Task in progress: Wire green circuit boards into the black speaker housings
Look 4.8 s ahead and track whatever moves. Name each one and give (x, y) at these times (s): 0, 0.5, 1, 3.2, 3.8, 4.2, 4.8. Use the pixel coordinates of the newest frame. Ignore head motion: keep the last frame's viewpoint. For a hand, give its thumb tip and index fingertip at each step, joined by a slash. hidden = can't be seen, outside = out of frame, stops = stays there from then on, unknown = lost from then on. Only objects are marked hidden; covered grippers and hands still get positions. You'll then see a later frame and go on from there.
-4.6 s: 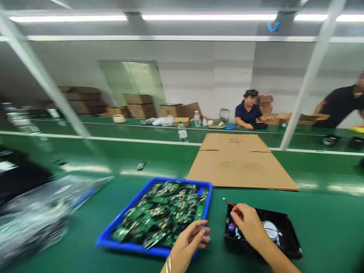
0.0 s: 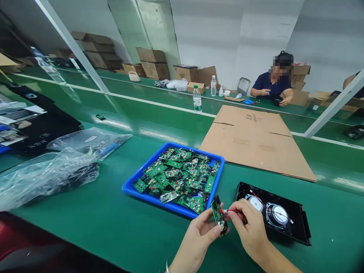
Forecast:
green circuit board: (219, 215) (222, 217) (223, 215) (263, 205) (257, 202) stops
left hand: (221, 227)/(222, 209) (226, 226)/(225, 209) (224, 223)/(228, 209) (272, 210)/(259, 199) (263, 205)/(259, 201) stops
right hand: (230, 211)/(228, 217) (230, 211)/(227, 217) (230, 210)/(228, 214) (273, 213)/(267, 209) (268, 208)/(265, 212) (268, 209)/(266, 214) (265, 206)/(263, 214)

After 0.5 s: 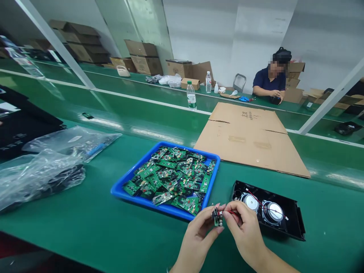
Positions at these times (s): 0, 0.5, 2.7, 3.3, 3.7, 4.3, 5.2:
green circuit board: (217, 218) (219, 216) (259, 204) (253, 201) (253, 199) (253, 199) (255, 201)
left hand: (222, 227)/(220, 209) (219, 224)/(224, 210) (268, 208)/(255, 197) (259, 204)/(255, 200) (258, 203)/(254, 201) (257, 203)/(255, 201) (261, 206)/(257, 203)
right hand: (225, 212)/(223, 217) (226, 211)/(223, 215) (269, 211)/(263, 208) (264, 206)/(261, 210) (264, 207)/(262, 212) (261, 204)/(259, 212) (252, 207)/(255, 202)

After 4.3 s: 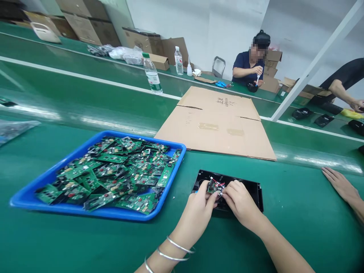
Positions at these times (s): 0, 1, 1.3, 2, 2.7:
green circuit board: (216, 187) (217, 190) hidden hidden (211, 195)
right hand: (224, 192)/(223, 199) (217, 195)/(221, 189) (216, 197)/(220, 188) (236, 190)/(231, 186) (236, 183)/(234, 182)

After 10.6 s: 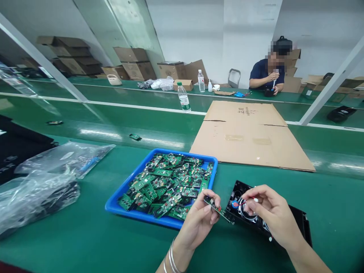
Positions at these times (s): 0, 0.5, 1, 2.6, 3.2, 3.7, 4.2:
green circuit board: (219, 210) (222, 208) (222, 211) (231, 208) (227, 240) (243, 227) (251, 220)
left hand: (213, 205)/(213, 199) (220, 215)/(217, 202) (223, 219)/(222, 206) (224, 222)/(226, 216) (231, 245)/(230, 224) (254, 233)/(241, 219) (255, 224)/(250, 209)
right hand: (249, 199)/(247, 202) (238, 210)/(233, 212) (234, 216)/(230, 217) (237, 217)/(231, 215) (272, 213)/(262, 213) (271, 232)/(263, 225) (267, 220)/(258, 221)

